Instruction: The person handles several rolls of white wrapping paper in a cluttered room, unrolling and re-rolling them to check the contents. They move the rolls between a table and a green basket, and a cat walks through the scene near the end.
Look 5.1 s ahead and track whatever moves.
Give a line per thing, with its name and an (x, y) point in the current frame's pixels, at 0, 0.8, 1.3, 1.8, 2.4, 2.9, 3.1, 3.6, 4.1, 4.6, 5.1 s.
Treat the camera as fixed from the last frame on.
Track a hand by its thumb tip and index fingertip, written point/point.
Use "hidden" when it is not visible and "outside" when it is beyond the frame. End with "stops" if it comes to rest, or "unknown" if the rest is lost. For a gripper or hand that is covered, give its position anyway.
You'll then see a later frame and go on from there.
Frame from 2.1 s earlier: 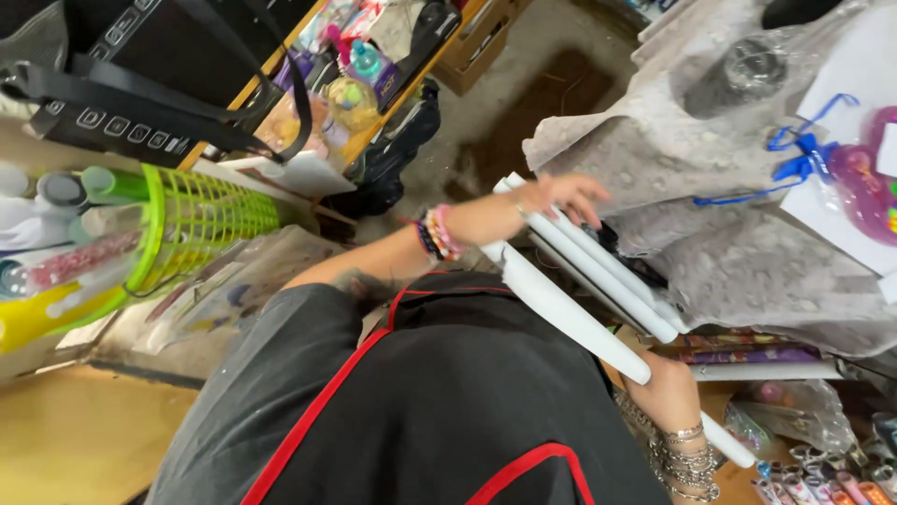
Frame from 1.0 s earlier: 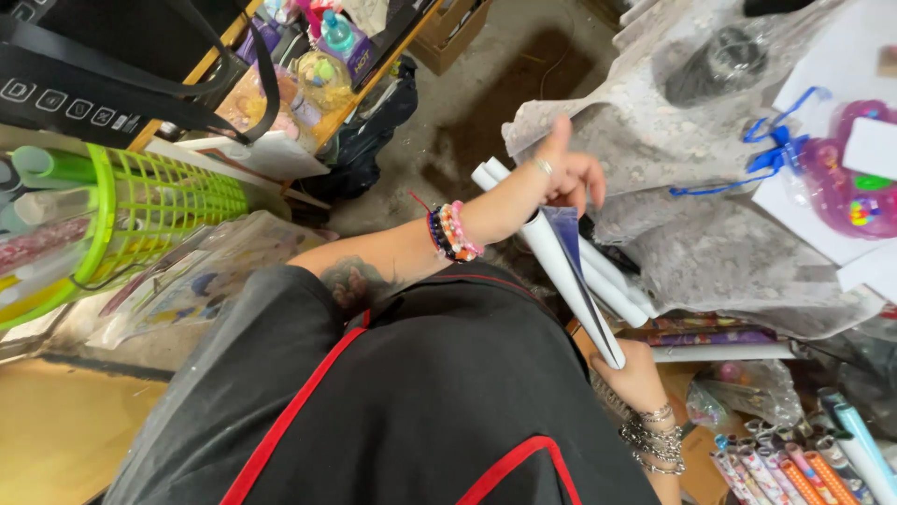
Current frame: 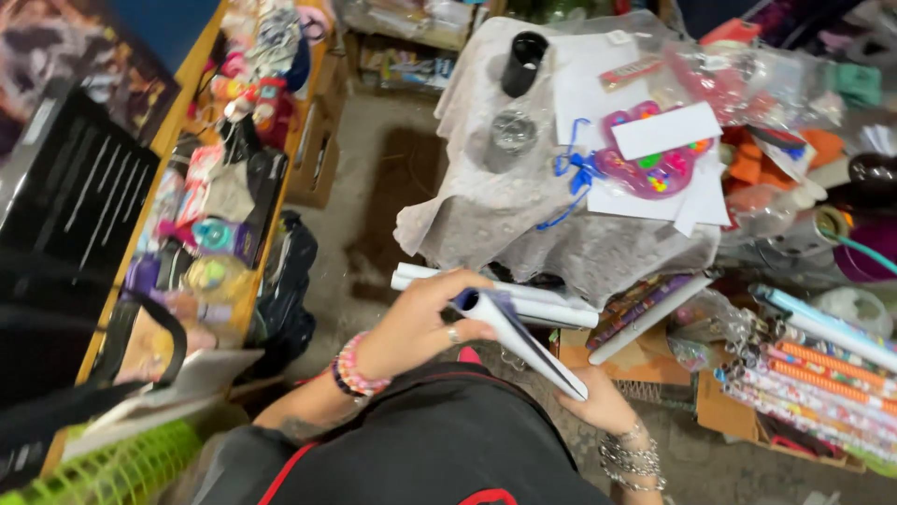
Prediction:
white paper roll with purple inner side: (549, 370) (530, 390) (545, 366) (516, 346) (515, 362) (515, 355) (508, 342) (509, 358) (527, 350) (512, 328) (506, 331)
small white paper strip: (691, 208) (691, 208) (691, 208) (691, 208) (691, 208) (691, 208) (691, 208) (691, 208) (691, 208) (703, 220) (717, 235)
left hand: (497, 334)/(500, 299) (508, 395)/(510, 382) (545, 369)/(549, 363) (525, 357)/(521, 345) (527, 368)/(516, 364) (519, 368)/(516, 357) (515, 353)/(512, 346) (513, 375)/(498, 370) (519, 357)/(510, 350) (501, 366)/(492, 336) (512, 369)/(497, 337)
right hand: (555, 397)/(574, 401) (532, 397)/(542, 391) (551, 377)/(561, 379) (623, 387)/(626, 391) (613, 378)/(615, 375) (614, 396)/(618, 397) (600, 388)/(608, 388) (672, 357)/(672, 384) (652, 367)/(656, 370) (758, 253)/(752, 243) (717, 244)/(700, 244)

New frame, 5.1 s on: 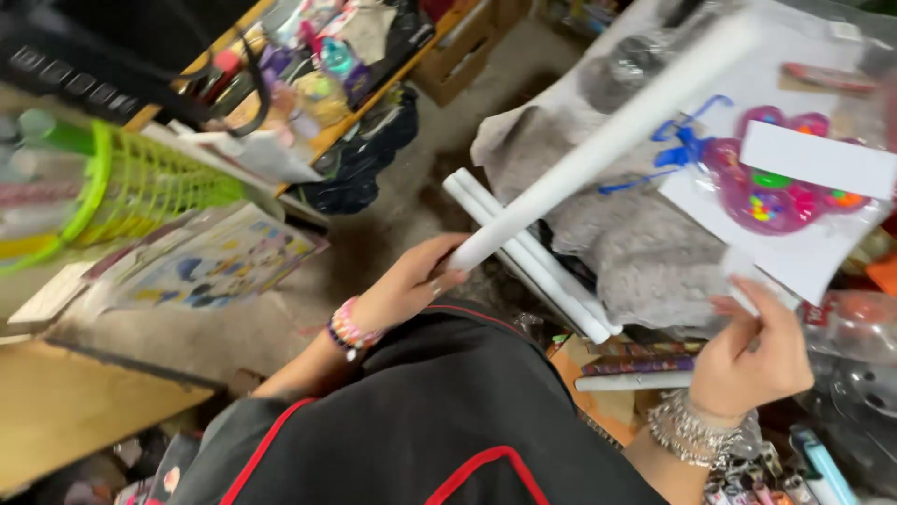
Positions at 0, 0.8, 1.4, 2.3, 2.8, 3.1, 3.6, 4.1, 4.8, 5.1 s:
white paper roll with purple inner side: (484, 243) (529, 216) (533, 248) (521, 213) (541, 248) (536, 267) (533, 241) (524, 232) (518, 252) (518, 259)
small white paper strip: (757, 281) (526, 254) (536, 237) (522, 223) (523, 196) (511, 238) (523, 246) (512, 253) stops
left hand: (465, 276)/(473, 244) (503, 230)/(527, 194) (521, 253)/(529, 229) (511, 216)/(528, 191) (513, 246)/(523, 233) (514, 269)/(516, 227) (508, 250)/(524, 232) (499, 235)/(520, 222) (498, 251)/(534, 228) (500, 258)/(533, 247)
right hand: (753, 296)/(732, 281) (520, 233)/(534, 231) (534, 256)/(566, 244) (513, 240)/(523, 225) (537, 254)/(559, 242) (532, 267)/(561, 259) (561, 246)/(549, 244) (520, 251)/(522, 257) (529, 263)/(532, 277) (528, 276)/(535, 290)

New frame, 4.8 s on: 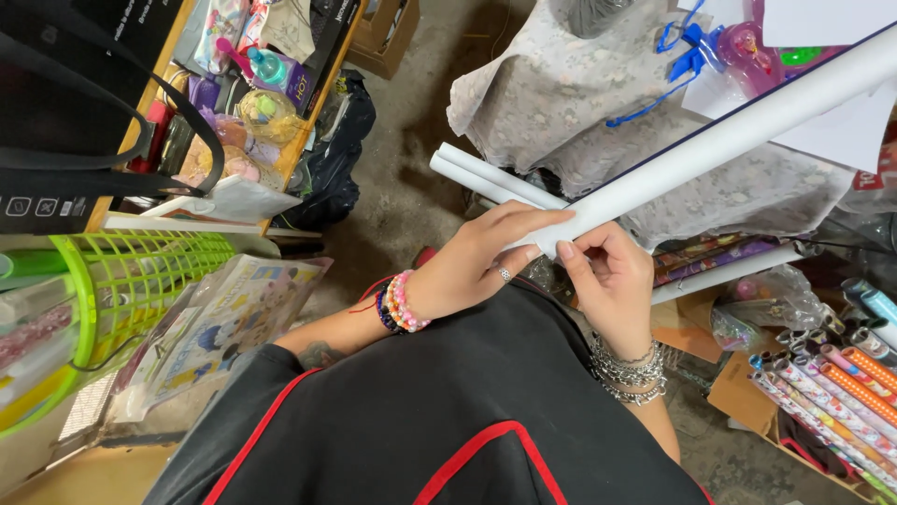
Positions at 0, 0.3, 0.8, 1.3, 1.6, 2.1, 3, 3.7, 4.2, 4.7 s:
white paper roll with purple inner side: (554, 236) (556, 243) (553, 245) (546, 234) (542, 231) (537, 234) (540, 214) (576, 230) (650, 226) (671, 214)
small white paper strip: (551, 240) (553, 247) (550, 248) (545, 238) (544, 238) (532, 246) (536, 217) (570, 233) (644, 229) (665, 218)
left hand: (535, 244)/(568, 210) (541, 253)/(574, 231) (544, 262)/(574, 238) (537, 244)/(543, 216) (525, 223)/(529, 234) (523, 228)/(532, 241) (515, 237)/(528, 206) (547, 247)/(580, 210) (615, 245)/(642, 209) (649, 237)/(662, 195)
right hand: (565, 239)/(572, 252) (568, 253)/(578, 264) (569, 254)/(578, 264) (559, 241)/(568, 253) (553, 238)/(563, 246) (532, 243)/(593, 197) (533, 228)/(584, 188) (570, 252)/(585, 250) (649, 245)/(656, 243) (669, 228)/(681, 227)

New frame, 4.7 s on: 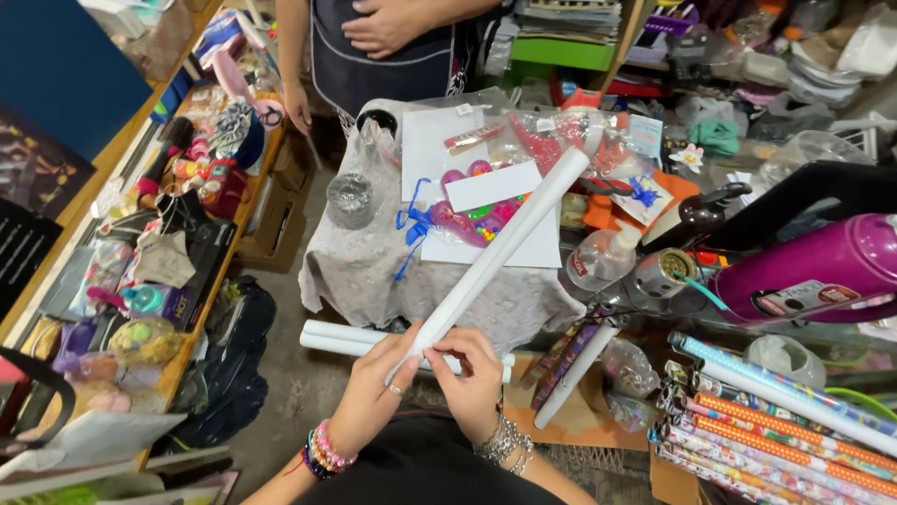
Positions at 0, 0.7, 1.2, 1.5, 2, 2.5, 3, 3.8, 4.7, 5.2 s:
white paper roll with purple inner side: (428, 338) (432, 350) (395, 322) (388, 312) (382, 312) (388, 318) (390, 314) (351, 273) (256, 243) (218, 258)
small white paper strip: (425, 342) (430, 353) (392, 326) (386, 315) (379, 314) (385, 321) (387, 319) (357, 284) (260, 251) (217, 261)
left hand: (417, 361)/(422, 326) (430, 367)/(435, 345) (389, 333)/(403, 313) (384, 321)/(400, 304) (377, 316)/(391, 330) (381, 323)/(396, 330) (380, 320)/(396, 340) (342, 289)/(383, 267) (249, 249)/(275, 231) (209, 264)/(240, 259)
right hand: (428, 350)/(434, 346) (460, 345)/(458, 344) (636, 292)/(635, 280) (700, 272)/(687, 260) (674, 211)/(666, 203) (677, 79)/(667, 75) (641, 95)/(660, 133) (652, 113)/(644, 126) (609, 80)/(613, 77) (603, 281)/(567, 242)

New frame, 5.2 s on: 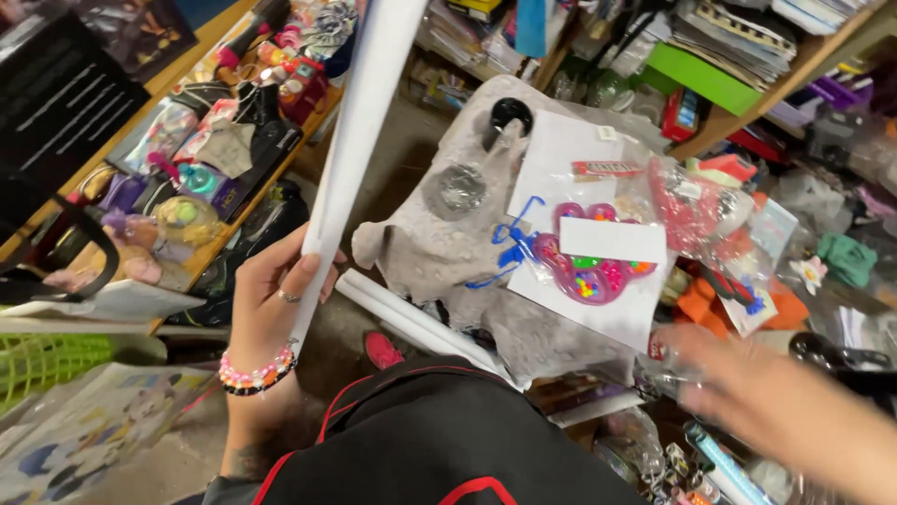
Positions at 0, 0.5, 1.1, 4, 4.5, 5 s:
white paper roll with purple inner side: (321, 245) (219, 292) (207, 248) outside (787, 68) (820, 60)
small white paper strip: (320, 248) (218, 295) (207, 251) outside (784, 65) (817, 56)
left hand: (315, 256)/(339, 247) (215, 301)/(215, 269) (205, 256)/(222, 249) outside (785, 57)/(793, 77) (818, 49)/(828, 69)

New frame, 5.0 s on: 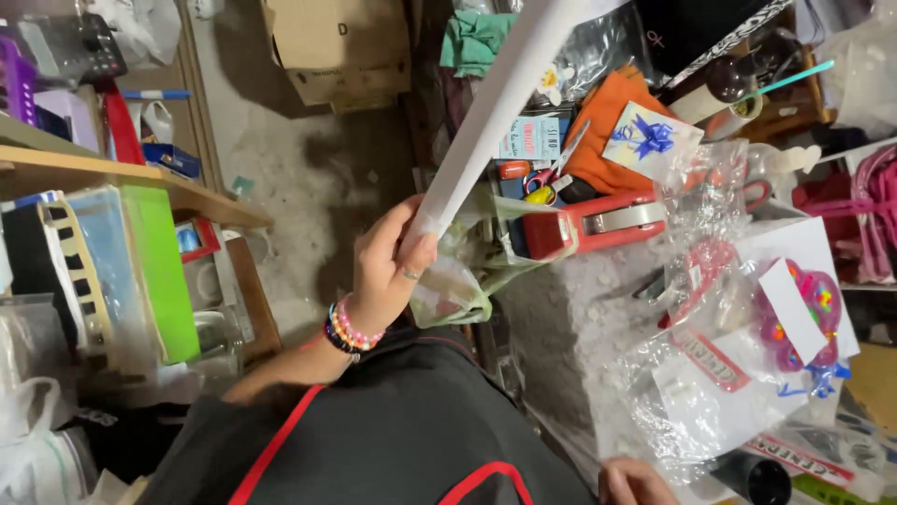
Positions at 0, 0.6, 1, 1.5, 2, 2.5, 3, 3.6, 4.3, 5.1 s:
white paper roll with purple inner side: (432, 219) (330, 106) (324, 65) (313, 43) (337, 41) (341, 43) (348, 57) (496, 121) (514, 175) (510, 177)
small white paper strip: (428, 226) (320, 116) (315, 71) (303, 51) (325, 49) (329, 51) (338, 62) (494, 121) (512, 176) (505, 177)
left hand: (430, 233)/(426, 198) (320, 115)/(333, 99) (315, 70)/(333, 63) (301, 50)/(318, 45) (325, 48)/(343, 39) (326, 50)/(347, 41) (334, 61)/(354, 48) (486, 137)/(519, 100) (498, 190)/(538, 150) (493, 187)/(540, 147)
right hand: (615, 470)/(610, 500) (571, 248)/(562, 253) (572, 240)/(568, 248) (583, 245)/(574, 255) (561, 242)/(550, 249) (537, 255)/(532, 257) (484, 222)/(482, 224) (512, 200)/(553, 187) (523, 207)/(548, 223) (514, 205)/(527, 226)

